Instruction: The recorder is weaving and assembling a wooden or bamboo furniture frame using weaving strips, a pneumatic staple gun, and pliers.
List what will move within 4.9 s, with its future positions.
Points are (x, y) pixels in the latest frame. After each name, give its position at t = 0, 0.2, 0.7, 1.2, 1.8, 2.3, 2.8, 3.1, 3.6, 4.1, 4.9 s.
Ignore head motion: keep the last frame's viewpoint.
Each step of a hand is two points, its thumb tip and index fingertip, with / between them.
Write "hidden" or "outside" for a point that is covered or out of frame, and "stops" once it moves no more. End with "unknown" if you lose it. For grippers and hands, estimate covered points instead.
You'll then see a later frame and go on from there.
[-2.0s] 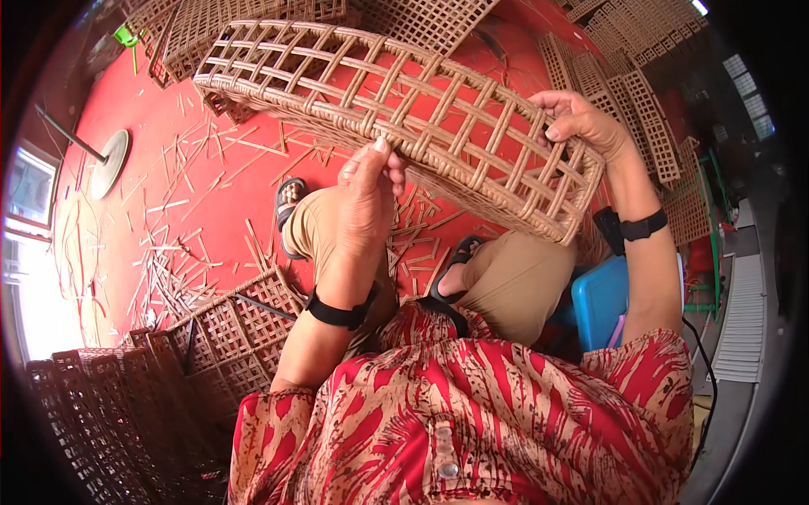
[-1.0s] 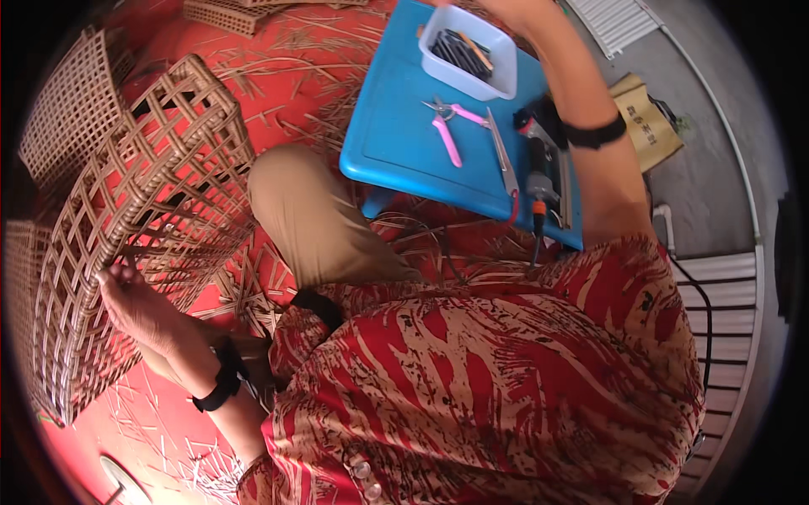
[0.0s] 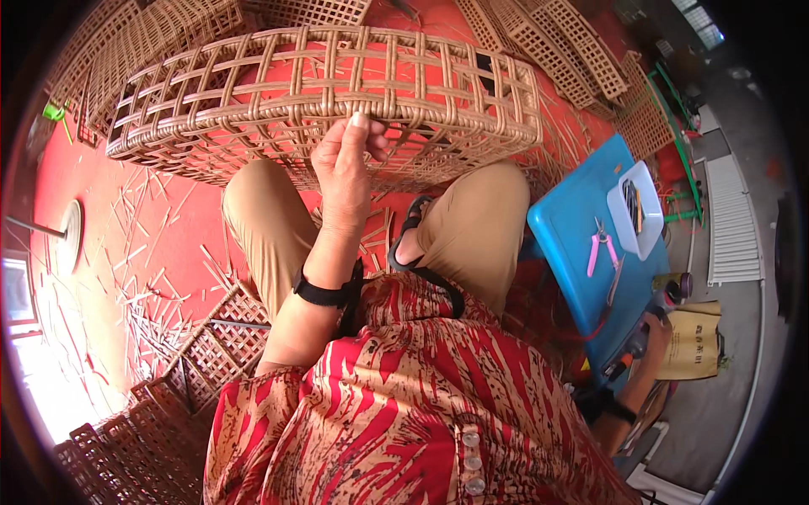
woven lattice furniture frame: (331, 111) (329, 111) (309, 106) (314, 110) (310, 111) (307, 117) (343, 109) (352, 100) (346, 93) (342, 100) (314, 99)
gray pneumatic staple gun: (642, 331) (677, 293) (451, 153) (462, 169) (434, 175) (467, 149) (593, 169) (689, 281) (649, 308) (644, 319) (644, 319)
pink-handled cutting pliers: (600, 245) (600, 245) (600, 245) (600, 245) (600, 245) (600, 245) (600, 245) (600, 245) (600, 245) (602, 231) (525, 191)
left hand: (356, 115)/(376, 124) (361, 121)/(379, 129) (398, 126)/(415, 140) (428, 134)/(443, 152) (425, 136)/(442, 147) (418, 138)/(433, 152) (369, 118)/(388, 134) (326, 102)/(339, 107) (297, 101)/(309, 108) (330, 128)/(352, 138) (471, 184)/(478, 164)
right hand: (647, 313)/(651, 311) (680, 300)/(685, 286) (549, 214)/(549, 218) (550, 217)/(552, 220) (530, 212)/(541, 196) (524, 197)/(525, 169) (596, 213)/(584, 182) (663, 293)/(673, 260) (620, 303)/(642, 299) (589, 239)/(595, 231) (530, 211)/(504, 185)

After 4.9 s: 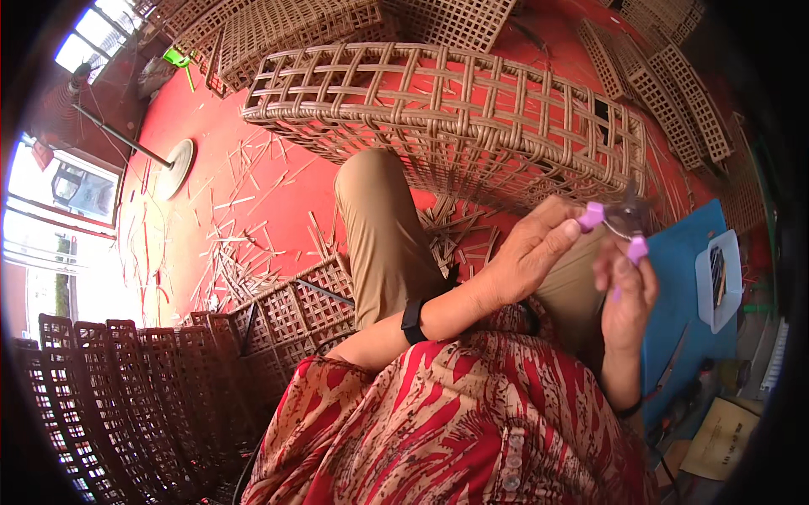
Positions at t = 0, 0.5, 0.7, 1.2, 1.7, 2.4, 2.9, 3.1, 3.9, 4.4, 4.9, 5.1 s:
woven lattice furniture frame: (449, 126) (449, 126) (463, 122) (464, 121) (477, 122) (477, 122) (477, 122) (477, 122) (484, 111) (468, 97) stops
pink-handled cutting pliers: (619, 227) (572, 207) (568, 169) (566, 160) (557, 159) (564, 158) (579, 158) (671, 191) (698, 292) stops
left hand: (578, 226)/(586, 212) (486, 164)/(503, 167) (495, 153)/(505, 161) (504, 147)/(509, 156) (501, 152)/(496, 149) (496, 132)/(492, 125) (470, 78)/(474, 86) (491, 145)/(487, 136) (507, 117)/(506, 85) (545, 102)/(543, 75) (410, 65)/(407, 36) (407, 63)/(408, 38)
right hand: (623, 262)/(606, 236) (537, 236)/(568, 179) (561, 197)/(591, 145) (561, 189)/(579, 133) (547, 189)/(569, 137) (551, 182)/(570, 146) (550, 179)/(574, 144) (637, 194)/(672, 167) (645, 192)/(669, 172) (574, 118)/(580, 95) (574, 106)/(581, 88) (540, 92)/(548, 70)

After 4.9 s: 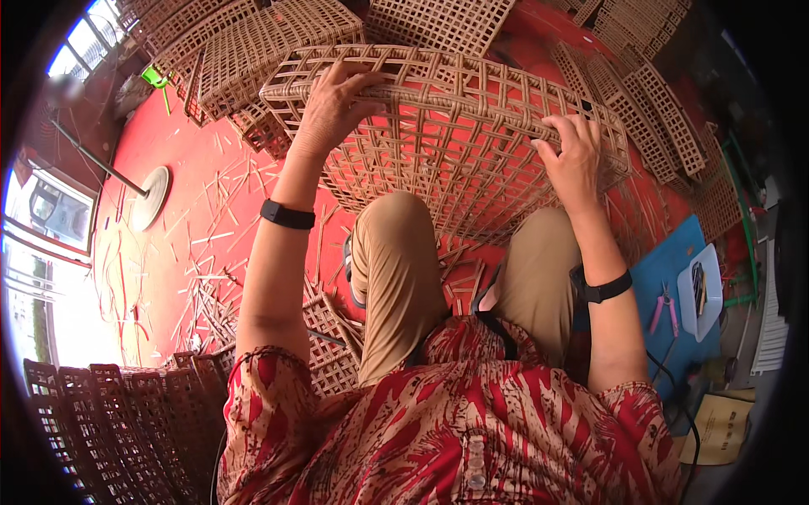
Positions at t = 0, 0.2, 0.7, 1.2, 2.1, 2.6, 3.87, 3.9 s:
left hand: (384, 107)/(382, 78) (381, 104)/(382, 79) (382, 102)/(382, 78) (398, 105)/(413, 75) (420, 105)/(437, 85) (416, 109)/(424, 85) (376, 108)/(376, 88) (377, 107)/(376, 87)
right hand: (539, 139)/(546, 122) (507, 129)/(514, 108) (485, 111)/(486, 89) (478, 105)/(484, 97) (486, 108)/(491, 109) (522, 134)/(525, 106) (546, 137)/(545, 111) (547, 138)/(547, 111)

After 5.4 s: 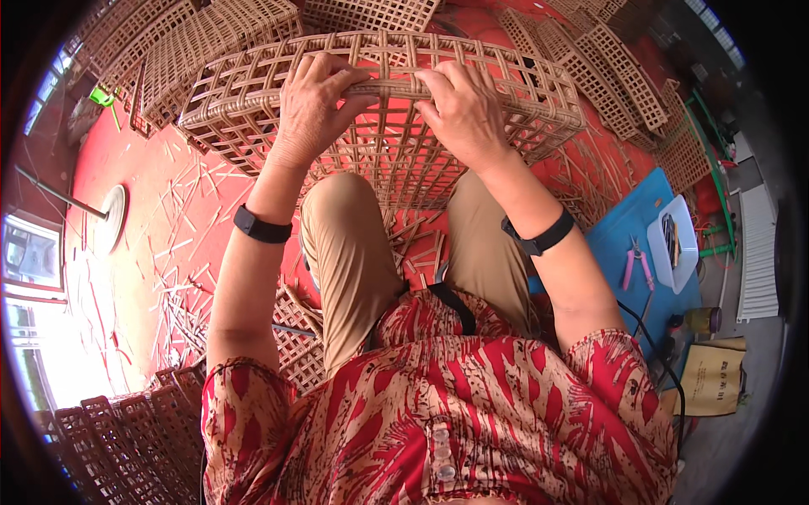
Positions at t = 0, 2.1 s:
left hand: (372, 103)/(367, 71) (331, 103)/(333, 79)
right hand: (424, 100)/(423, 76) (446, 102)/(457, 73)

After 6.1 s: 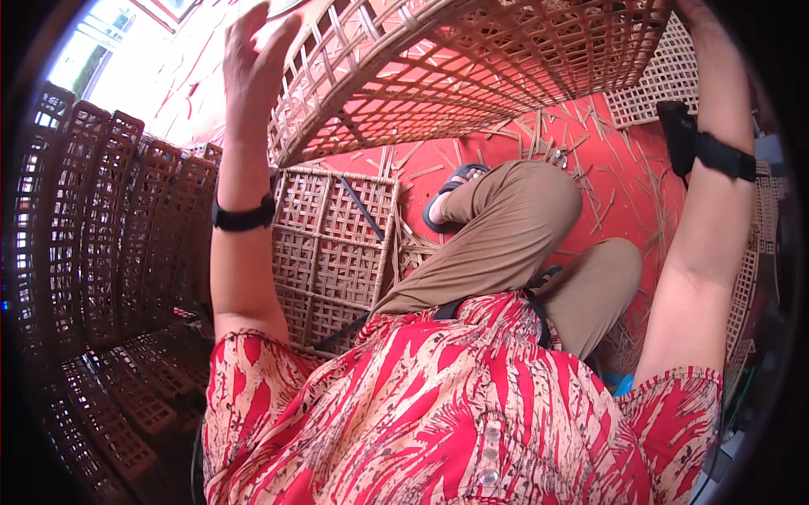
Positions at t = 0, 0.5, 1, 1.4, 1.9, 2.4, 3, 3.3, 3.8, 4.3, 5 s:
woven lattice furniture frame: hidden (392, 135) (373, 150) (408, 131) (436, 67) (357, 103) (348, 116) (360, 103) (344, 109) (347, 117) (474, 39)
left hand: (288, 30)/(261, 13) (314, 12)/outside (300, 22)/(282, 10) (322, 9)/outside (292, 4)/outside (195, 143)/(183, 121) (171, 171)/(178, 168) (130, 205)/(144, 200) (145, 153)/(150, 144) (129, 146)/(142, 140) (469, 5)/(448, 11)

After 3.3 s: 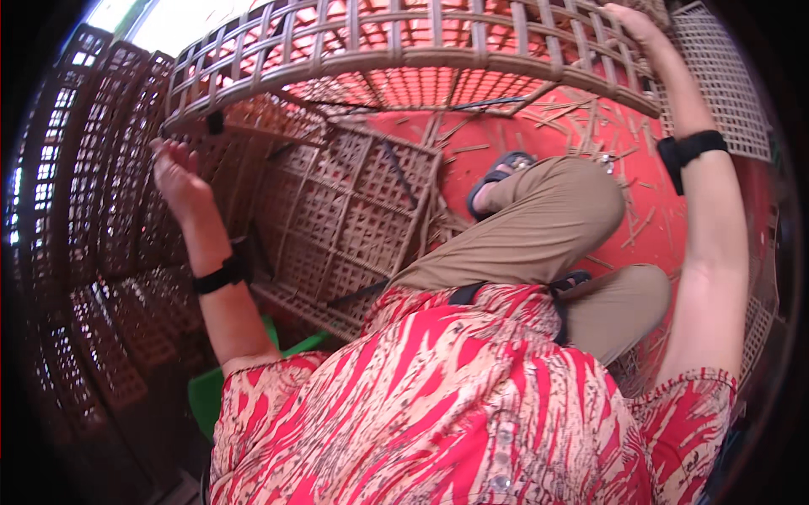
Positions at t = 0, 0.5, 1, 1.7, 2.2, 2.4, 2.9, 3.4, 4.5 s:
woven lattice furniture frame: (417, 63) (398, 66) (400, 75) (543, 21) outside outside (431, 1) (402, 71) (340, 175)
left hand: (152, 145)/(168, 141) (173, 92)/(180, 83) (156, 84)/(171, 79) outside outside outside (418, 81)/(391, 55) outside (241, 76)/(240, 82)
right hand: (605, 12)/(596, 17) (604, 13)/(594, 18) (610, 10)/(600, 14) (675, 82)/(660, 80) outside/(592, 6) outside outside unknown

